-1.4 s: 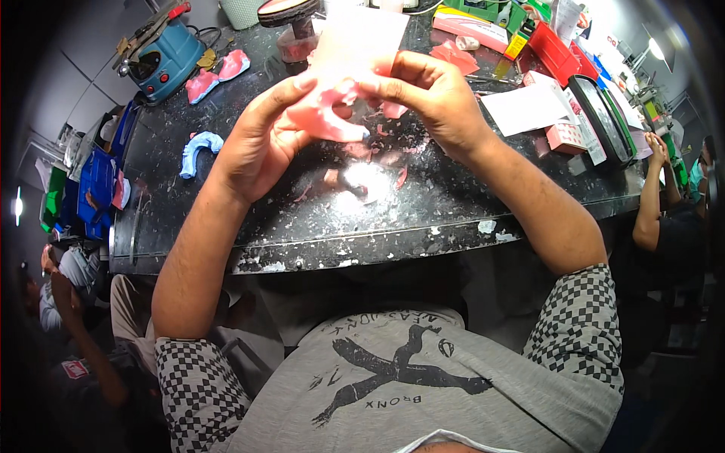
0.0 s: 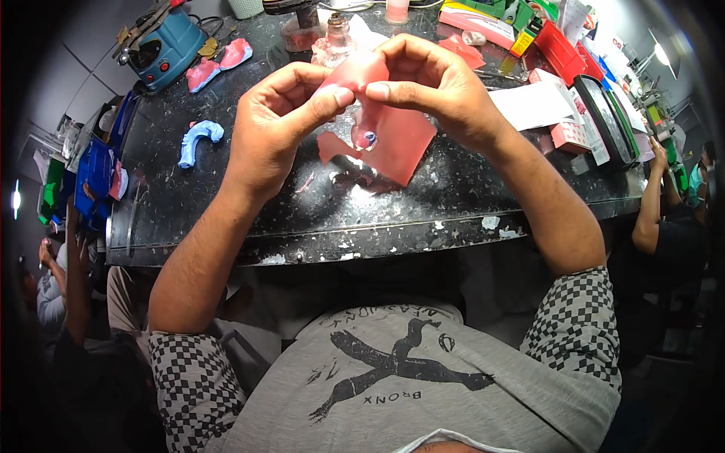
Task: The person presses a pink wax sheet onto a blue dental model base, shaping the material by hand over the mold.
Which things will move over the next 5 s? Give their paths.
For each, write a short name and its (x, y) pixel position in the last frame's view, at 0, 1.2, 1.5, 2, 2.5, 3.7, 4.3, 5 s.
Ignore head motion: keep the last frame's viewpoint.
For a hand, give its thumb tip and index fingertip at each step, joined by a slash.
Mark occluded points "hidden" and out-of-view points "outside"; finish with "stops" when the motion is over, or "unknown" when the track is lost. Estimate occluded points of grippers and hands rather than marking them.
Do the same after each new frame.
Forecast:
blue dental model covered with pink wax sheet: (368, 116) (359, 128) (363, 119) (362, 121) (357, 127) (353, 142) (348, 156) (344, 158)
left hand: (342, 97)/(346, 82) (329, 85)/(346, 84) (323, 78)/(344, 72) (329, 86)/(340, 74) (325, 82)/(338, 76) (338, 95)/(335, 89) (337, 91)/(336, 92) (332, 94)/(308, 91)
right hand: (375, 92)/(369, 78) (372, 87)/(366, 79) (375, 83)/(365, 73) (373, 85)/(359, 75) (379, 75)/(366, 71) (365, 93)/(356, 96) (362, 97)/(360, 105) (372, 90)/(352, 90)

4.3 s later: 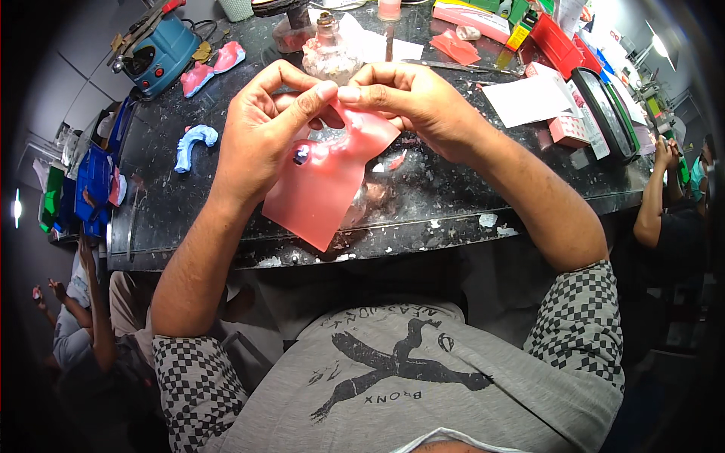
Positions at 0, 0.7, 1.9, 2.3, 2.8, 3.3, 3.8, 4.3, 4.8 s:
blue dental model covered with pink wax sheet: (340, 156) (335, 159) (339, 137) (337, 141) (337, 143) (347, 151) (349, 155) (343, 180) (344, 179)
left hand: (327, 92)/(326, 92) (320, 94)/(297, 92) (325, 90)/(335, 86) (321, 95)/(332, 91) (313, 99)/(325, 91) (332, 112)/(343, 100) (346, 104)/(364, 111) (355, 127)/(363, 132) (351, 124)/(363, 137)
right hand: (353, 97)/(351, 105) (361, 89)/(342, 89) (354, 82)/(341, 104) (353, 91)/(352, 124) (351, 92)/(349, 123) (348, 91)/(346, 117) (358, 81)/(342, 77) (354, 104)/(344, 105) (366, 97)/(341, 88)

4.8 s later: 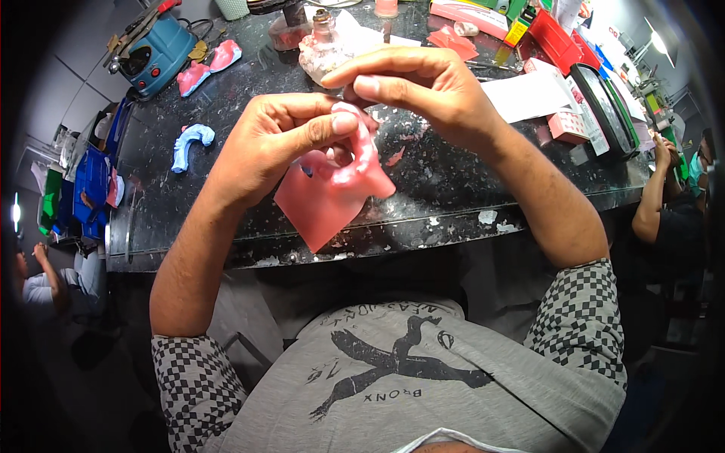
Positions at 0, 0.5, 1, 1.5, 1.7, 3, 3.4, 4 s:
blue dental model covered with pink wax sheet: (342, 176) (320, 177) (322, 181) (322, 171) (322, 173) (325, 109) (342, 106) (345, 90)
left hand: (349, 120)/(362, 133) (340, 121)/(350, 137) (346, 125)/(351, 147) (339, 112)/(351, 129) (334, 114)/(347, 125) (281, 61)/(295, 57) (283, 67)/(292, 63) (320, 85)/(330, 61)
right hand: (364, 92)/(339, 84) (367, 127)/(350, 102) (372, 137)/(357, 108) (369, 125)/(357, 98) (367, 124)/(360, 101) (349, 87)/(332, 90) (352, 88)/(344, 79) (357, 91)/(354, 64)

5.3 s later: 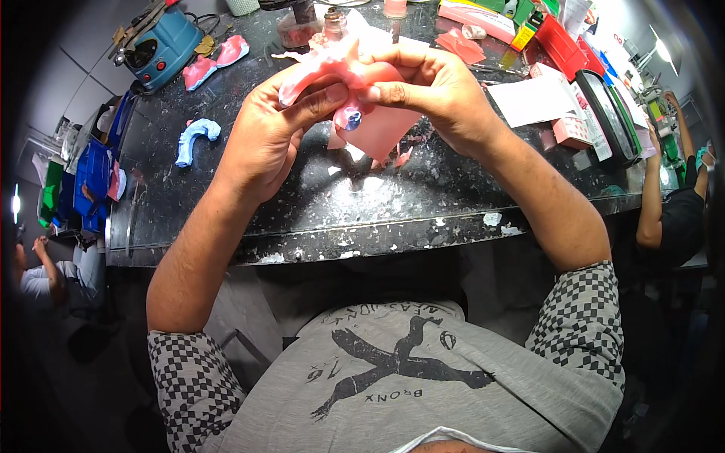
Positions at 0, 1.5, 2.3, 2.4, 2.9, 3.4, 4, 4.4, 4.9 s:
blue dental model covered with pink wax sheet: (356, 91) (357, 90) (359, 89) (361, 92) (363, 108) (362, 125) (369, 131) (366, 117) (363, 119)
left hand: (337, 92)/(345, 66) (263, 54)/(274, 21) (311, 68)/(338, 69) (317, 70)/(343, 72) (335, 84)/(347, 80) (339, 89)/(352, 90) (340, 86)/(361, 95) (337, 86)/(356, 78) (336, 85)/(342, 76)
right hand: (372, 96)/(354, 67) (375, 96)/(358, 74) (377, 86)/(361, 69) (376, 82)/(362, 74) (368, 82)/(358, 89) (366, 88)/(364, 102) (360, 82)/(358, 92) (357, 88)/(364, 92) (366, 89)/(347, 92)

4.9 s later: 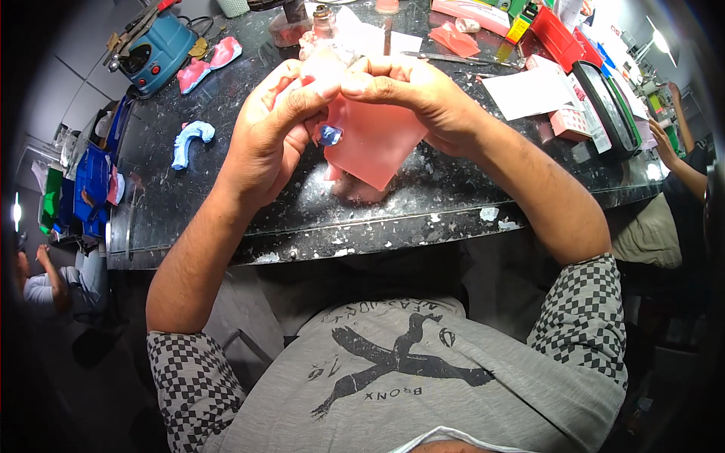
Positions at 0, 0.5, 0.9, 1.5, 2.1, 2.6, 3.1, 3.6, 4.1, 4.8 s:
blue dental model covered with pink wax sheet: (352, 116) (351, 120) (353, 118) (353, 128) (348, 134) (334, 104) (328, 112) (314, 123) (311, 120) (308, 126)
left hand: (323, 83)/(330, 73) (325, 93)/(332, 77) (315, 94)/(329, 79) (309, 81)/(328, 95) (308, 78)/(324, 91) (306, 67)/(334, 60) (319, 73)/(323, 55) (305, 70)/(330, 54) (305, 80)/(342, 55) (307, 86)/(339, 62)
right hand: (353, 86)/(336, 89) (347, 89)/(332, 92) (346, 79)/(338, 99) (346, 91)/(345, 110) (337, 88)/(334, 110) (357, 62)/(352, 59) (347, 72)/(347, 70) (338, 83)/(328, 102) (340, 96)/(331, 111) (333, 100)/(334, 122)

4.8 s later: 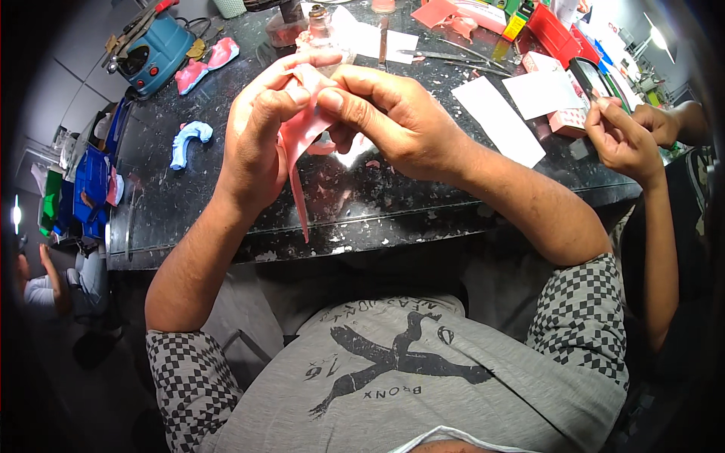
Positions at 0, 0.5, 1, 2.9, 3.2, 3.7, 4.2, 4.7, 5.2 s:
blue dental model covered with pink wax sheet: (304, 127) (312, 133) (293, 135) (338, 103) (336, 99) (330, 103) (330, 103) (325, 101) (323, 118)
left hand: (301, 88)/(334, 63) (309, 87)/(332, 58) (283, 87)/(306, 59) (317, 86)/(316, 45) (303, 80)/(305, 49) (304, 79)/(310, 52) (300, 76)/(321, 52) (287, 73)/(314, 43) (307, 83)/(327, 52)
right hand: (327, 101)/(330, 122) (330, 97)/(322, 124) (315, 112)/(307, 123) (346, 71)/(339, 81) (341, 66)/(335, 74) (337, 89)/(328, 82) (342, 88)/(334, 91) (339, 85)/(331, 88) (333, 102)/(338, 104)

